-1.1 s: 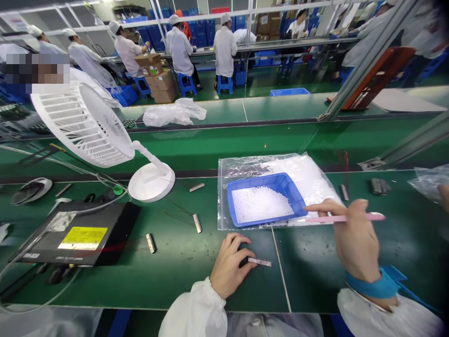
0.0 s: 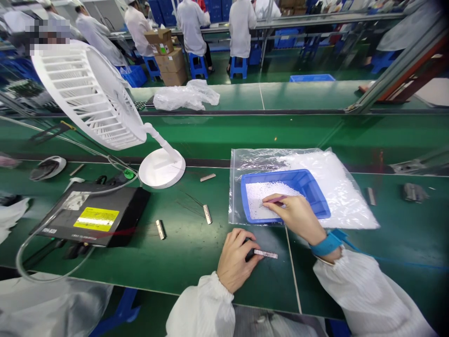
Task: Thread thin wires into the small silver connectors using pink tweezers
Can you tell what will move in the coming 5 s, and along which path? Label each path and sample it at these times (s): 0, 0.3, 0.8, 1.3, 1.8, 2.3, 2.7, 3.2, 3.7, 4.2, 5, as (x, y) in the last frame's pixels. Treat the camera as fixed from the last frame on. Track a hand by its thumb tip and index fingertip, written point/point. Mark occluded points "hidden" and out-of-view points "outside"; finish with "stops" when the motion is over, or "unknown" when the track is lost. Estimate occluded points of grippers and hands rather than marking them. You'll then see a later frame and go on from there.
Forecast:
pink tweezers: (275, 200) (272, 199) (269, 199) (273, 198) (291, 247) (285, 248) (286, 249) (285, 249) (280, 253) (270, 255) (277, 254)
right hand: (265, 202)/(263, 205) (263, 201)/(261, 204) (261, 201)/(260, 204) (266, 201)/(263, 204) (275, 248)/(269, 249) (269, 249)/(263, 250) (271, 250)/(266, 251) (270, 251)/(265, 253) (268, 253)/(263, 253) (263, 253)/(259, 254) (267, 256)/(263, 255)

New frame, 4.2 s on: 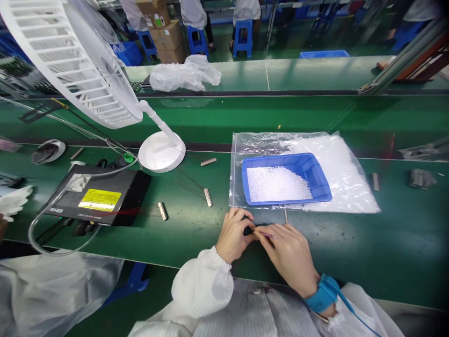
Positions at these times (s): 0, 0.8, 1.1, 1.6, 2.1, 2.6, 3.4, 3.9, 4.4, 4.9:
pink tweezers: (268, 235) (275, 234) (299, 215) (273, 182) (273, 181) (270, 182) (276, 181) (274, 182) (275, 181) (279, 177)
right hand: (261, 233)/(257, 234) (265, 236)/(261, 235) (282, 216)/(277, 212) (264, 184)/(263, 187) (264, 183)/(264, 186) (262, 184)/(263, 186) (268, 183)/(270, 185) (265, 184)/(266, 186) (268, 183)/(268, 185) (270, 180)/(269, 183)

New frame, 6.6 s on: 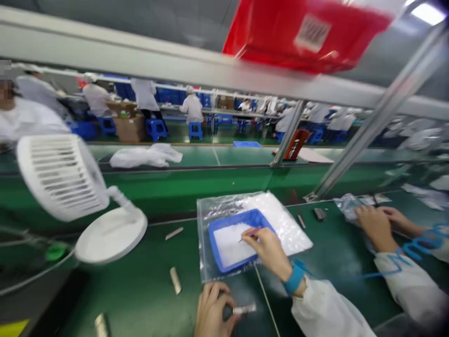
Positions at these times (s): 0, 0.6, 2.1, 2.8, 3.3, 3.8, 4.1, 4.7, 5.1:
pink tweezers: (251, 234) (253, 235) (261, 296) (259, 301) (258, 302) (257, 304) (254, 305) (267, 272) (245, 242)
right hand: (243, 239)/(243, 242) (244, 239)/(243, 242) (250, 303)/(246, 306) (248, 308)/(243, 308) (248, 307)/(243, 310) (245, 309)/(242, 314) (245, 309)/(241, 312) (253, 277)/(249, 273) (238, 246)/(237, 249)

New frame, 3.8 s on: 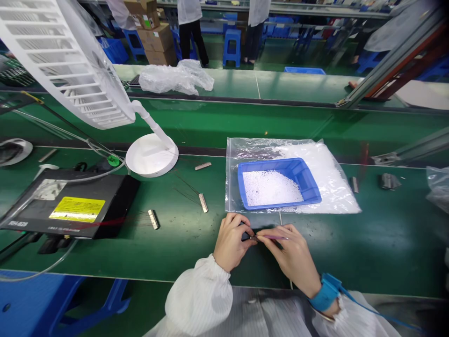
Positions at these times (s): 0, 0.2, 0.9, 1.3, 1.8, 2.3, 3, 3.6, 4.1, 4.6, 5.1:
pink tweezers: (274, 237) (270, 237) (296, 219) (275, 186) (270, 184) (269, 184) (269, 184) (270, 184) (269, 184) (277, 183) (271, 183)
right hand: (262, 237)/(257, 239) (262, 237)/(257, 237) (278, 218)/(273, 214) (265, 187)/(263, 190) (262, 186)/(261, 189) (262, 186)/(261, 188) (260, 186)/(261, 188) (261, 186)/(262, 189) (260, 187)/(262, 189) (267, 185)/(266, 188) (262, 186)/(264, 188)

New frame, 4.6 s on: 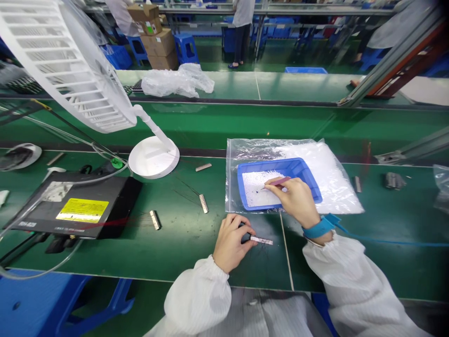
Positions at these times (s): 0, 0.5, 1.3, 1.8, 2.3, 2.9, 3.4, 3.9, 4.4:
pink tweezers: (276, 183) (270, 184) (288, 188) (280, 236) (280, 237) (280, 237) (276, 239) (296, 220) (271, 184)
right hand: (266, 186)/(265, 188) (262, 187)/(264, 188) (274, 192)/(270, 194) (267, 238)/(262, 236) (269, 238)/(263, 235) (269, 238)/(263, 237) (265, 238)/(260, 238) (277, 220)/(273, 216) (264, 186)/(264, 189)

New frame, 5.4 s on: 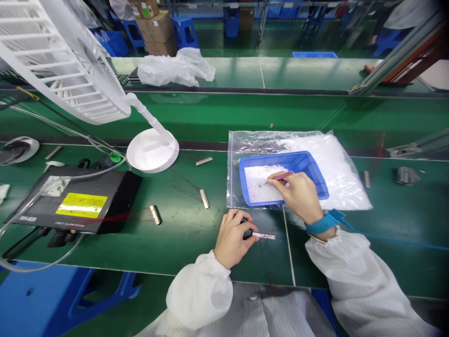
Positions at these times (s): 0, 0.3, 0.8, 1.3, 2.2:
pink tweezers: (279, 178) (274, 177) (279, 178) (281, 230) (281, 233)
right hand: (271, 179)/(270, 183) (266, 180)/(267, 182) (269, 182)/(267, 184) (269, 231)/(264, 231) (269, 235)/(264, 233)

